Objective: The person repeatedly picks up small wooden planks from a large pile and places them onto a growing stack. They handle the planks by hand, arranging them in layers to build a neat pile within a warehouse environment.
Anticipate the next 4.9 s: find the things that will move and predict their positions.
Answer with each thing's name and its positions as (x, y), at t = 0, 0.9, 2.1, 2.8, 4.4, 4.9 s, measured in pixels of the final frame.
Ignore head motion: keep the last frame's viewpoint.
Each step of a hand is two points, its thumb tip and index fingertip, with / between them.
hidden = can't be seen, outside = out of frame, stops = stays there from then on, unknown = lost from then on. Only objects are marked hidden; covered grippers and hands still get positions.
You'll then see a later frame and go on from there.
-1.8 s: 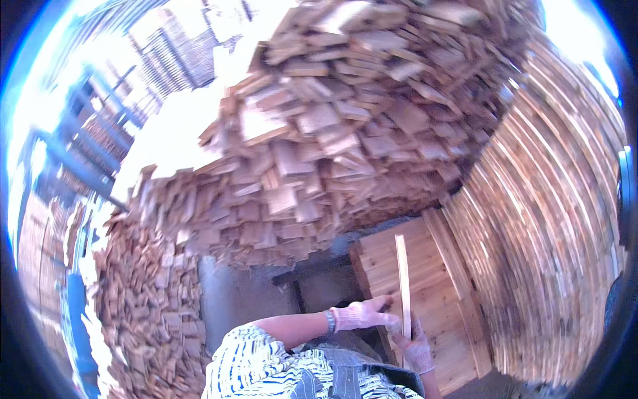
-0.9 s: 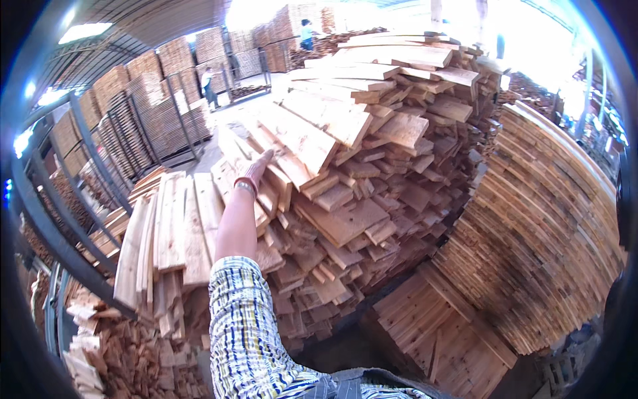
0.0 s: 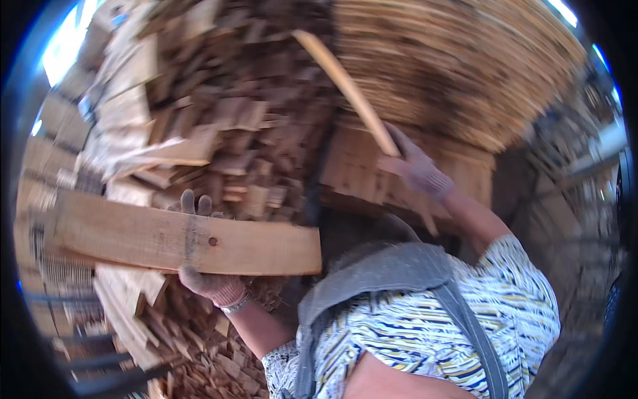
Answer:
short wooden plank: (364, 110) (417, 126) (427, 194) (428, 205) hidden hidden
wooden plank with a dark knot: (189, 239) (377, 146) (357, 196) (362, 192) hidden hidden
left hand: (186, 268)/(190, 209) (418, 187)/(414, 166) (361, 220)/(366, 199) (354, 217)/(360, 195) (94, 259)/(104, 260) (120, 273)/(112, 284)
right hand: (380, 165)/(384, 126) (406, 199)/(428, 166) (443, 230)/(448, 208) (442, 237)/(438, 216) (239, 266)/(221, 246) (139, 246)/(154, 253)

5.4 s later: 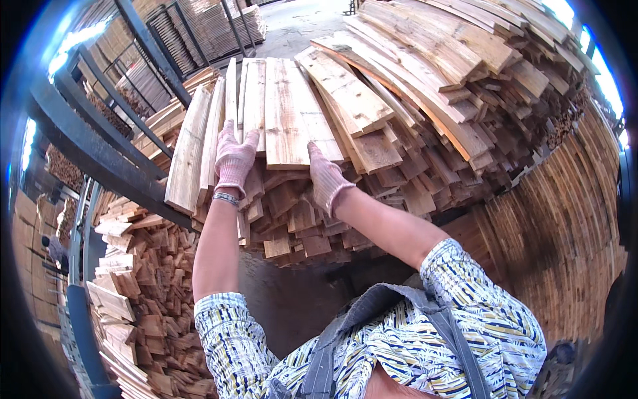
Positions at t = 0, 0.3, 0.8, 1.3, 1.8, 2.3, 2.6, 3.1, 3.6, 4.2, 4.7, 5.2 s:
bundle of wooden planks: (282, 115) (286, 112) (293, 106) (303, 107) (348, 181) (347, 179) (354, 223) (396, 299) (383, 278) (491, 260) (487, 294) (475, 283)
left hand: (257, 132)/(229, 122) (245, 129)/(221, 127) (247, 102)/(247, 108) (266, 111)/(268, 117) (297, 218)/(302, 210) (294, 186)/(315, 176) (304, 223)/(311, 212) (341, 311)/(324, 284) (355, 274)/(330, 244) (497, 247)/(477, 228) (483, 267)/(480, 265) (470, 288)/(471, 260)
right hand: (309, 148)/(310, 161) (314, 146)/(309, 159) (313, 141)/(311, 150) (332, 143)/(314, 152) (383, 270)/(371, 261) (393, 172)/(364, 195) (399, 226)/(374, 231) (442, 298)/(408, 265) (434, 279)/(413, 232) (498, 268)/(509, 257) (502, 300)/(509, 306) (481, 330)/(494, 335)

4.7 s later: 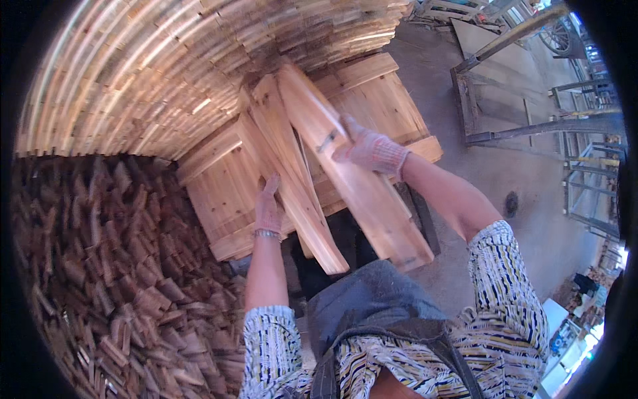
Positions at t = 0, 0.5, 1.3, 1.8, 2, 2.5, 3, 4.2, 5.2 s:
bundle of wooden planks: (319, 170) (294, 149) (239, 168) (230, 171) (230, 172) (224, 178) (213, 184) (219, 174) (211, 172)
left hand: (274, 174)/(271, 167) (307, 168)/(265, 164) (241, 185)/(205, 187) (230, 193)/(217, 193) (232, 197)/(213, 191) (226, 200)/(210, 198) (210, 208)/(199, 206) (234, 205)/(200, 203) unknown
right hand: (335, 157)/(347, 119) (375, 140)/(387, 112) (299, 168)/(315, 141) (291, 170)/(312, 142) (264, 181)/(277, 152) (267, 176)/(275, 154) (245, 187)/(257, 165) (369, 137)/(386, 110) (267, 190)/(273, 154)

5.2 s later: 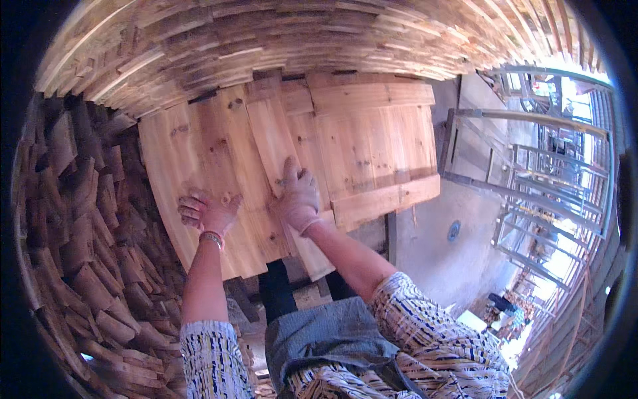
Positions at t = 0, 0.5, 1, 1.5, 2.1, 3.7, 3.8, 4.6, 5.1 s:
bundle of wooden planks: (234, 180) (250, 176) (232, 248) stops
right hand: (279, 203)/(297, 161) (298, 173)/(318, 142) (324, 155)/(334, 133) (343, 307)/(326, 288) outside unknown

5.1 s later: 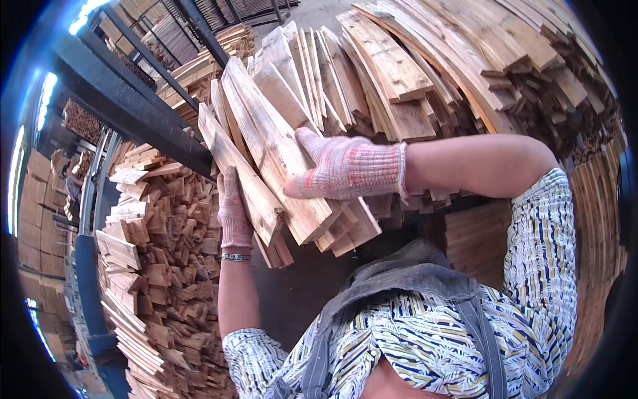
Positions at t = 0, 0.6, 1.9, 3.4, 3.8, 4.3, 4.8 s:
bundle of wooden planks: (279, 160) (282, 172) (508, 190) (553, 265) (535, 322) (518, 336) (528, 326)
pale wooden plank: hidden hidden hidden (543, 215) (531, 227) stops
left hand: (228, 171)/(233, 167) (233, 188)/(252, 173) (420, 196)/(422, 180) (510, 258)/(501, 257) (503, 316)/(496, 315) (488, 331)/(496, 305) (490, 312)/(502, 285)
right hand: (292, 190)/(311, 143) (297, 199)/(324, 151) (472, 226)/(503, 177) (518, 275)/(510, 275) (509, 345)/(508, 350) (493, 354)/(497, 358) (495, 332)/(501, 337)

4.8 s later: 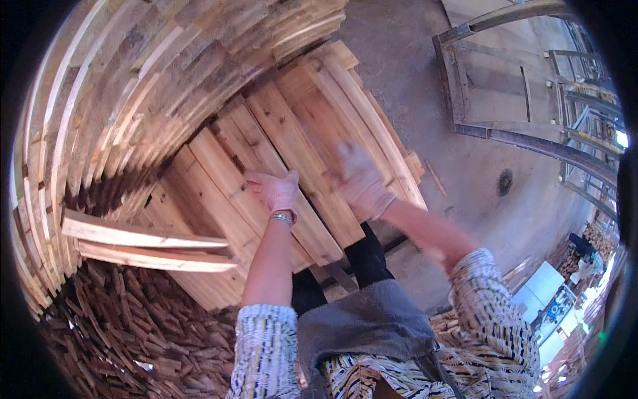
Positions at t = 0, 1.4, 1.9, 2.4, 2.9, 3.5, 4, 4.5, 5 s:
bundle of wooden planks: (304, 165) (284, 175) (300, 171) (295, 162) (213, 195) stops
wide pale wooden plank: (140, 232) (140, 232) (140, 232) (140, 232) (140, 232) (195, 236) (286, 185) (296, 175) (247, 106)
pale wooden plank: (152, 257) (152, 257) (152, 257) (152, 257) (152, 257) (162, 258) (226, 261) (160, 200) (165, 191)
pale wooden plank: hidden hidden hidden hidden hidden (192, 272) (238, 271) (243, 260) (243, 260)
left hand: (295, 173)/(242, 178) (270, 201)/(224, 200) (273, 197)/(231, 194) (281, 262)/(265, 244) (161, 256)/(141, 268) (182, 272)/(171, 251) (244, 270)/(229, 246) (172, 191)/(157, 177) (179, 189)/(157, 171)
right hand: (329, 171)/(338, 137) (333, 178)/(341, 144) (326, 178)/(342, 140) (374, 147)/(387, 117) (274, 192)/(272, 154) (219, 241)/(223, 197) (315, 202)/(314, 162) (335, 202)/(330, 163) (293, 102)/(256, 87)

